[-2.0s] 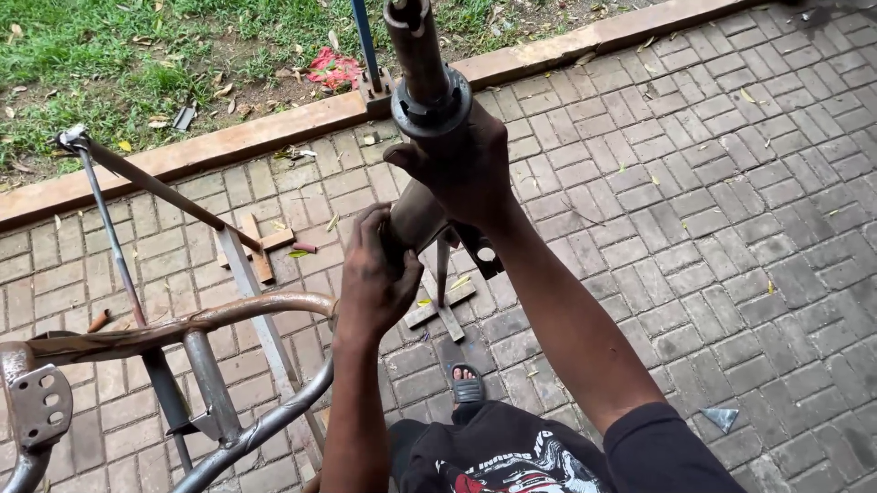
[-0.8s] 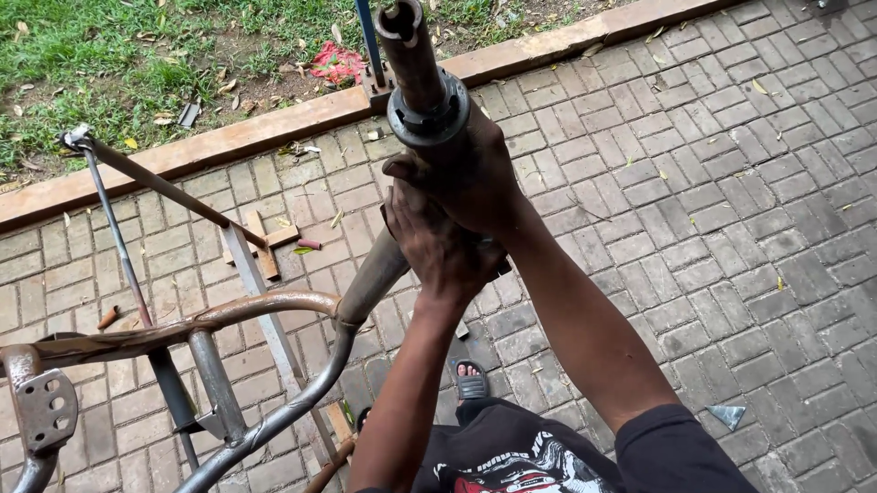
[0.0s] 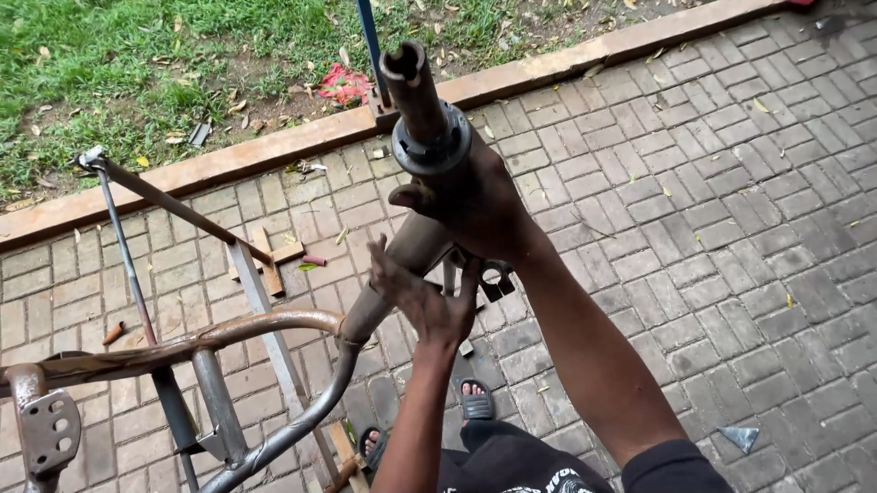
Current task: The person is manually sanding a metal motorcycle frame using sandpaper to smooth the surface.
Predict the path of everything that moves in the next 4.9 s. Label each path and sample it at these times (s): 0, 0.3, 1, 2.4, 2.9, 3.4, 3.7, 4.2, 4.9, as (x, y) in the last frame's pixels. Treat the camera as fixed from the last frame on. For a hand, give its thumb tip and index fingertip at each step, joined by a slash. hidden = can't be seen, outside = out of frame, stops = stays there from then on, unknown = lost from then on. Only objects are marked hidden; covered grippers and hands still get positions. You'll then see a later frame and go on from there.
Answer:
piece of brown sandpaper: (400, 283) (414, 262) (397, 300) (388, 301) (360, 325) (357, 325) (360, 330) (366, 333) (384, 294)
left hand: (475, 262)/(374, 249) (471, 248)/(439, 224) (436, 270)/(363, 268) (440, 313)/(375, 263) (381, 317)/(349, 287) (365, 323)/(341, 292) (334, 332)/(331, 303) (348, 326)/(355, 304) (376, 290)/(378, 267)
right hand: (399, 197)/(418, 128) (400, 195)/(422, 170) (402, 188)/(427, 181) (408, 198)/(436, 173) (405, 189)/(426, 162) (408, 188)/(424, 154) (411, 190)/(428, 136) (411, 187)/(429, 123) (406, 188)/(421, 136)

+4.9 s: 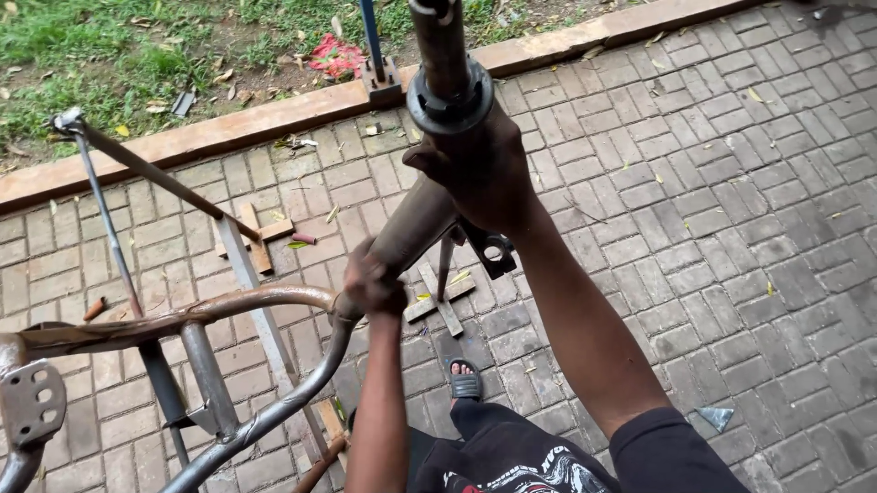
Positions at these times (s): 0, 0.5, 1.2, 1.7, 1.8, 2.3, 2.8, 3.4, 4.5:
piece of brown sandpaper: (380, 270) (389, 256) (437, 199) (357, 289) (379, 261) (433, 207) (365, 293) (424, 215) (375, 278)
left hand: (372, 264)/(375, 242) (377, 244)/(392, 223) (422, 192)/(426, 166) (346, 278)/(353, 269) (384, 250)/(387, 227) (479, 232)/(434, 159) (389, 304)/(362, 275) (473, 220)/(428, 170) (412, 284)/(373, 244)
right hand: (411, 155)/(429, 101) (413, 157)/(430, 118) (415, 148)/(437, 119) (410, 160)/(448, 122) (415, 151)/(458, 113) (390, 140)/(431, 149) (413, 139)/(442, 125) (415, 149)/(445, 127) (417, 146)/(441, 118)

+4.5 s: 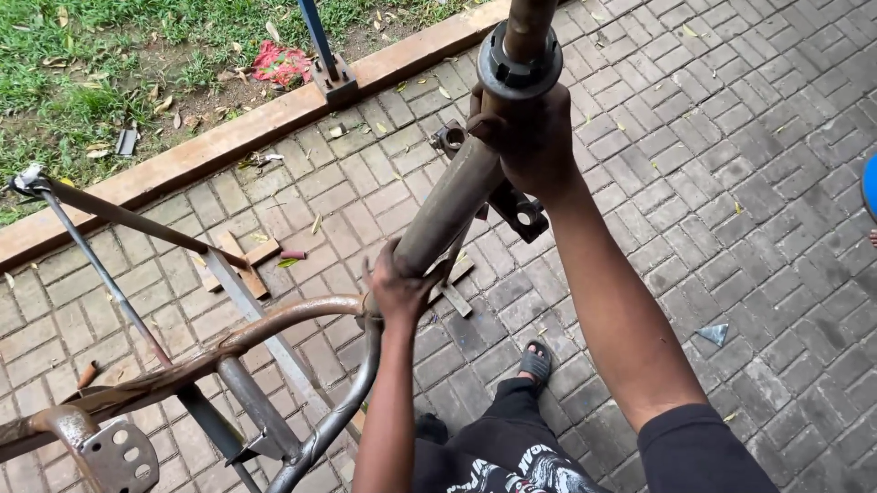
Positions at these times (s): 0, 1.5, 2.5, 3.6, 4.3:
piece of brown sandpaper: (408, 273) (446, 223) (454, 217) (391, 291) (386, 298)
left hand: (445, 270)/(399, 240) (495, 226)/(434, 181) (493, 207)/(445, 173) (430, 292)/(375, 255) (420, 292)/(374, 271)
right hand: (471, 127)/(478, 97) (467, 123)/(480, 100) (456, 122)/(474, 94) (450, 123)/(472, 96) (471, 128)/(469, 120)

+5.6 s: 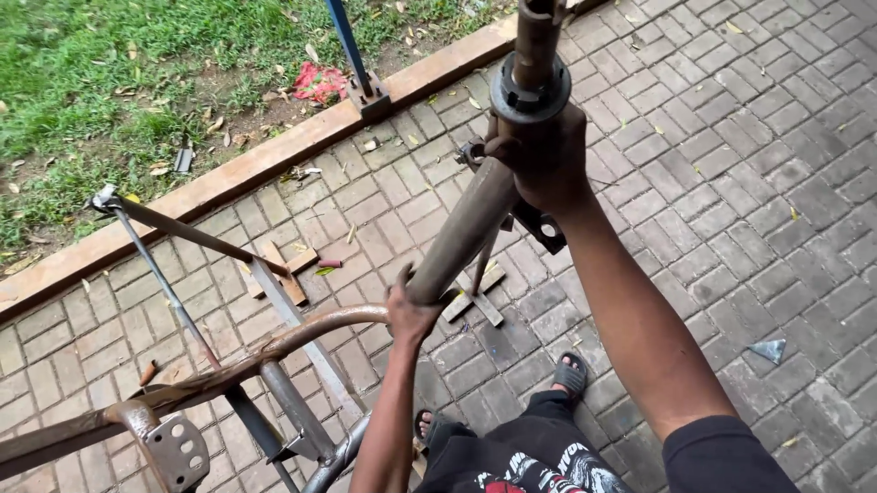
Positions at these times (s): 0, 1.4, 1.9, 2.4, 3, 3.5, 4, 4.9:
piece of brown sandpaper: (422, 297) (412, 321) (436, 293) (424, 304) (413, 289) (441, 271) (420, 296) (454, 253)
left hand: (456, 294)/(411, 260) (429, 314)/(391, 289) (483, 287)/(422, 243) (451, 292)/(408, 266) (440, 308)/(388, 255) (460, 293)/(431, 219) (451, 297)/(417, 270) (497, 253)/(457, 209)
right hand: (470, 129)/(500, 114) (512, 135)/(531, 158) unknown

